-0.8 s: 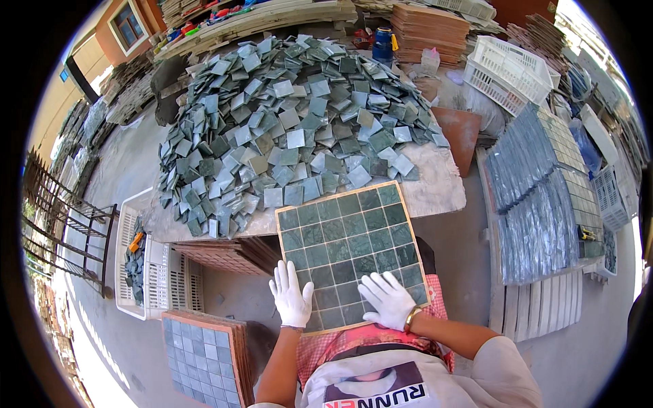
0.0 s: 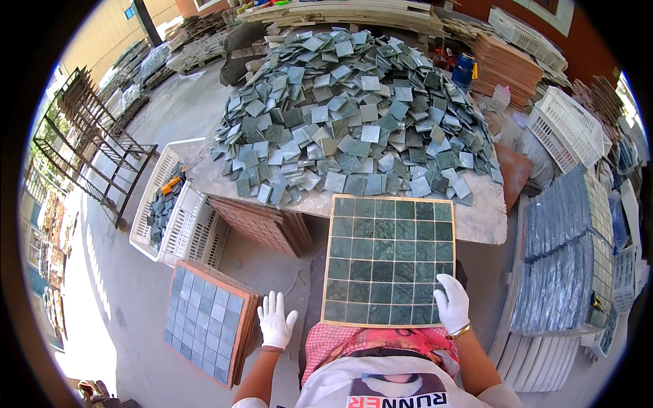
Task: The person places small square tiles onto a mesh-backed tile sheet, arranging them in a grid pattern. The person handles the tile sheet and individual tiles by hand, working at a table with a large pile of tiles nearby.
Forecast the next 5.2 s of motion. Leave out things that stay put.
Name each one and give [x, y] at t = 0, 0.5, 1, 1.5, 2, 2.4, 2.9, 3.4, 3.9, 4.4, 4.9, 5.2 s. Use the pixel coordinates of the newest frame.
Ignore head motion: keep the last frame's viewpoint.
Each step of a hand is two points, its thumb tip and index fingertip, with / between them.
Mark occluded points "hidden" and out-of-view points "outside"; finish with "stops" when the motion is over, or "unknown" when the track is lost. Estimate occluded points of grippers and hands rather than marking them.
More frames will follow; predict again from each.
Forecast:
dark green square tile: [358, 292] [363, 294] [321, 275] hidden hidden hidden hidden hidden hidden hidden hidden hidden
green square tile: [394, 185] [394, 185] [394, 185] [394, 185] [390, 190] [363, 294] stops
left hand: [297, 312]/[280, 294] [333, 310]/[325, 292] [312, 276]/[315, 275] [159, 235]/[172, 228] [271, 301]/[281, 297] [292, 289]/[297, 283] [379, 323]/[382, 294] [345, 273]/[330, 247] [358, 271]/[346, 243] [353, 229]/[349, 205] [349, 257]/[329, 232] [350, 257]/[329, 233]
right hand: [436, 293]/[440, 279] [376, 292]/[374, 285] [395, 279]/[393, 271] [385, 240]/[385, 230] [391, 204]/[393, 182] [367, 309]/[367, 285] [399, 274]/[398, 258] [386, 282]/[398, 250] [363, 238]/[367, 211] [426, 236]/[442, 211] [347, 248]/[340, 224] [375, 197]/[368, 181]

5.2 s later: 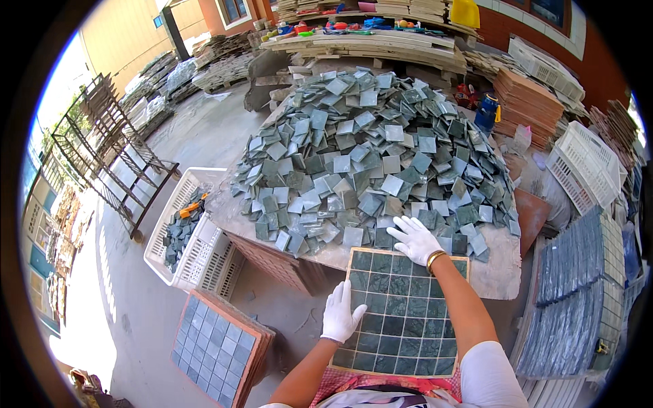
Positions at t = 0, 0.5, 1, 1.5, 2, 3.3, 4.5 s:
orange square board: [269, 264] [269, 264] [260, 264] [263, 285] [228, 288] [389, 303] [398, 310]
left hand: [364, 307]/[346, 282] [314, 280]/[296, 269] [298, 286]/[289, 274] [240, 279]/[241, 280] [236, 349]/[228, 339] [294, 328]/[317, 322] [328, 310]/[331, 307]
right hand: [394, 249]/[388, 232] [376, 289]/[375, 264] unknown

